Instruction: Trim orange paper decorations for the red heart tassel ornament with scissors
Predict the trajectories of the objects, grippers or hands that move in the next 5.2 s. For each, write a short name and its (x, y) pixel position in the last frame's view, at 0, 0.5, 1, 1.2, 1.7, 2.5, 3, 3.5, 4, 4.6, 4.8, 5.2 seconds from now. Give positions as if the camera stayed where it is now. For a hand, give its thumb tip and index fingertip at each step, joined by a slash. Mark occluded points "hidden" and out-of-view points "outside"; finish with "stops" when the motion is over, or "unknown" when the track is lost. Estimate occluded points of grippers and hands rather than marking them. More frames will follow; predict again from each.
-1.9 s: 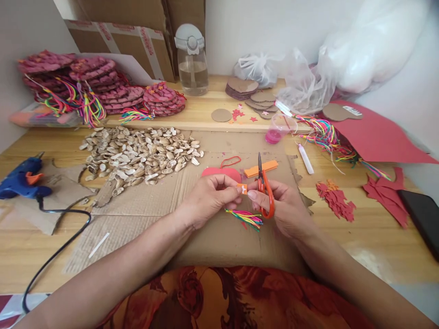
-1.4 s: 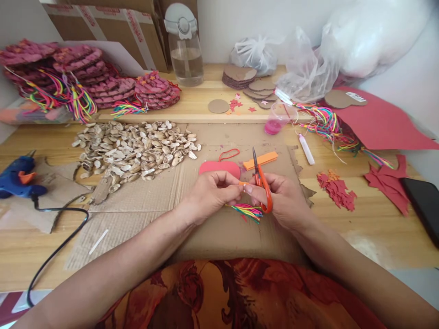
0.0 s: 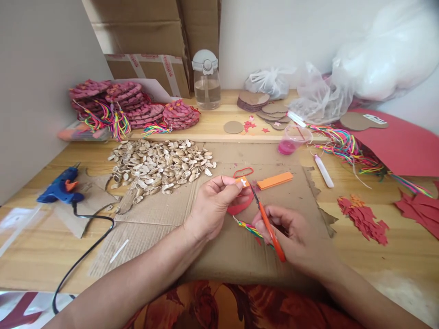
orange-handled scissors: (266, 221) (269, 224) (271, 227) stops
small orange paper piece with white pattern: (243, 182) (245, 185) (244, 187) (244, 186) (244, 188) (246, 190) stops
left hand: (245, 181)/(241, 187) (245, 184)/(243, 189) (245, 186)/(241, 190) (245, 186)/(240, 190) (247, 187)/(242, 193) (248, 189)/(240, 193) (247, 190)/(241, 194) stops
right hand: (252, 229)/(263, 235) (256, 232)/(278, 238) (257, 230)/(265, 240) (257, 231)/(266, 241) (258, 229)/(264, 240) (260, 231)/(267, 242) (259, 232)/(270, 246) (261, 225)/(268, 242) (261, 224)/(271, 242) (256, 230)/(269, 242) stops

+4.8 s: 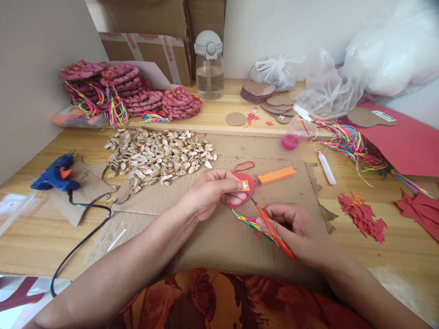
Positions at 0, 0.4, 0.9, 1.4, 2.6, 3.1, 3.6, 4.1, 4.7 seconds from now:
orange-handled scissors: (268, 224) (268, 223) (267, 225) (266, 225) (266, 221) (266, 218) (268, 217) (264, 215) (264, 215)
small orange paper piece with white pattern: (245, 186) (245, 185) (244, 185) (244, 185) (245, 183) (243, 177) stops
right hand: (257, 225)/(267, 237) (258, 223)/(268, 235) (256, 225)/(269, 235) (255, 226)/(270, 235) (261, 218)/(277, 231) (256, 223)/(273, 231) (252, 219)/(267, 229) (250, 216)/(263, 228) (250, 216)/(268, 232)

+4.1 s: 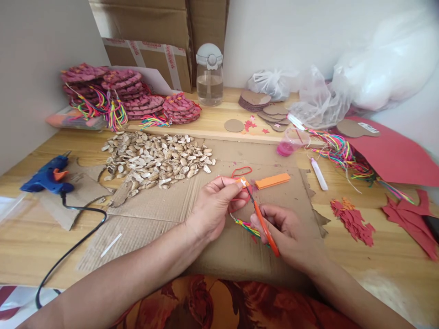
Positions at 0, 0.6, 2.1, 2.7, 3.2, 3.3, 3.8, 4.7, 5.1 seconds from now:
orange-handled scissors: (261, 219) (261, 219) (258, 220) (264, 218) (279, 221) (279, 221) (284, 225) (284, 232) (283, 232)
small orange paper piece with white pattern: (243, 182) (243, 183) (241, 179) (241, 179) (244, 191) (244, 194) (246, 204) (244, 216) (244, 216)
left hand: (246, 182)/(242, 186) (247, 183)/(242, 188) (244, 179)/(239, 185) (244, 180)/(238, 185) (248, 191)/(239, 193) (247, 193)/(240, 195) (249, 205)/(242, 204) (244, 219)/(243, 217) (244, 218)/(244, 217)
right hand: (248, 219)/(261, 232) (249, 220)/(265, 236) (250, 222)/(263, 233) (252, 223)/(267, 233) (266, 229)/(276, 237) (266, 232)/(276, 238) (273, 230)/(286, 238) (278, 246)/(296, 247) (277, 243)/(298, 246)

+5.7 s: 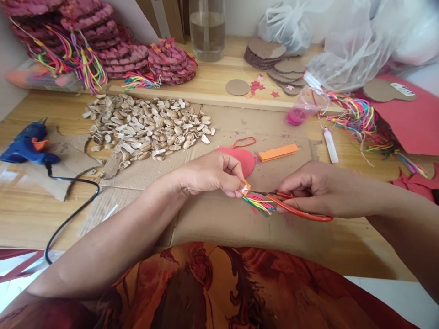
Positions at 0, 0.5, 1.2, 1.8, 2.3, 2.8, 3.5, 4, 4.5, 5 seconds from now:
small orange paper piece with white pattern: (246, 189) (246, 187) (246, 179) (247, 175) (247, 173) (246, 174) (246, 176) (246, 171) (249, 165) (252, 165)
left hand: (245, 191)/(246, 190) (244, 188)/(244, 187) (247, 182)/(243, 181) (248, 178)/(244, 177) (248, 176)/(244, 175) (246, 175)/(243, 174) (249, 178)/(243, 176) (248, 174)/(243, 174) (252, 167)/(246, 168) (255, 165)/(247, 167)
right hand: (281, 207)/(307, 213) (283, 207)/(306, 212) (279, 208)/(305, 206) (276, 205)/(300, 208) (273, 203)/(286, 210) (272, 204)/(286, 210) (274, 202)/(296, 208) (277, 205)/(293, 212) (268, 206)/(281, 214) (268, 207)/(282, 218)

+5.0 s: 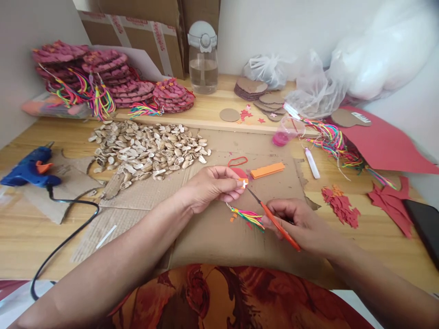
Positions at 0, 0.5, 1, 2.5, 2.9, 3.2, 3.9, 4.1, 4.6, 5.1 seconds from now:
orange-handled scissors: (272, 218) (271, 197) (264, 205) (279, 193) (277, 192) (278, 192) (294, 212) (294, 228) (289, 227) (286, 226)
small orange paper piece with white pattern: (244, 183) (248, 204) (248, 217) (256, 190) (255, 190) (255, 191) (252, 193) (251, 195) (249, 199) (249, 199)
left hand: (247, 183)/(240, 185) (250, 207)/(245, 208) (244, 219)/(247, 221) (261, 196)/(252, 195) (259, 193)/(251, 195) (258, 193)/(252, 195) (256, 194)/(250, 195) (254, 197)/(249, 197) (254, 200)/(247, 201) (253, 200)/(247, 200)
right hand: (261, 222)/(275, 232) (258, 208)/(256, 207) (249, 220)/(255, 220) (261, 192)/(263, 200) (258, 191)/(261, 198) (258, 191)/(262, 198) (279, 213)/(279, 226) (281, 236)/(293, 244) (278, 237)/(299, 236) (276, 234)/(300, 236)

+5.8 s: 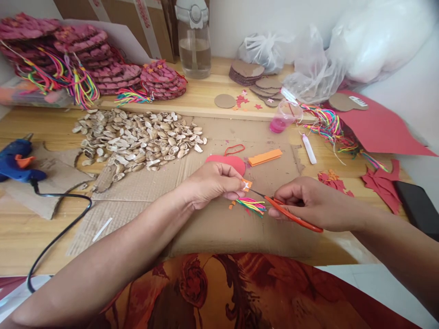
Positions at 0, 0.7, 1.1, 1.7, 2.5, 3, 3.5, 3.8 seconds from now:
orange-handled scissors: (283, 209) (282, 209) (280, 205) (264, 173) (276, 194) (275, 202) stops
small orange paper piece with white pattern: (247, 186) (246, 186) (245, 183) (246, 176) (245, 174) stops
left hand: (252, 185)/(244, 187) (249, 187)/(244, 187) (249, 183)/(243, 184) (248, 176)/(242, 177) stops
right hand: (271, 217)/(297, 219) (271, 214)/(294, 220) (271, 212)/(298, 213) (249, 183)/(250, 182) (264, 204)/(277, 209) (260, 208)/(274, 216) (258, 209)/(278, 216) (258, 208)/(280, 217)

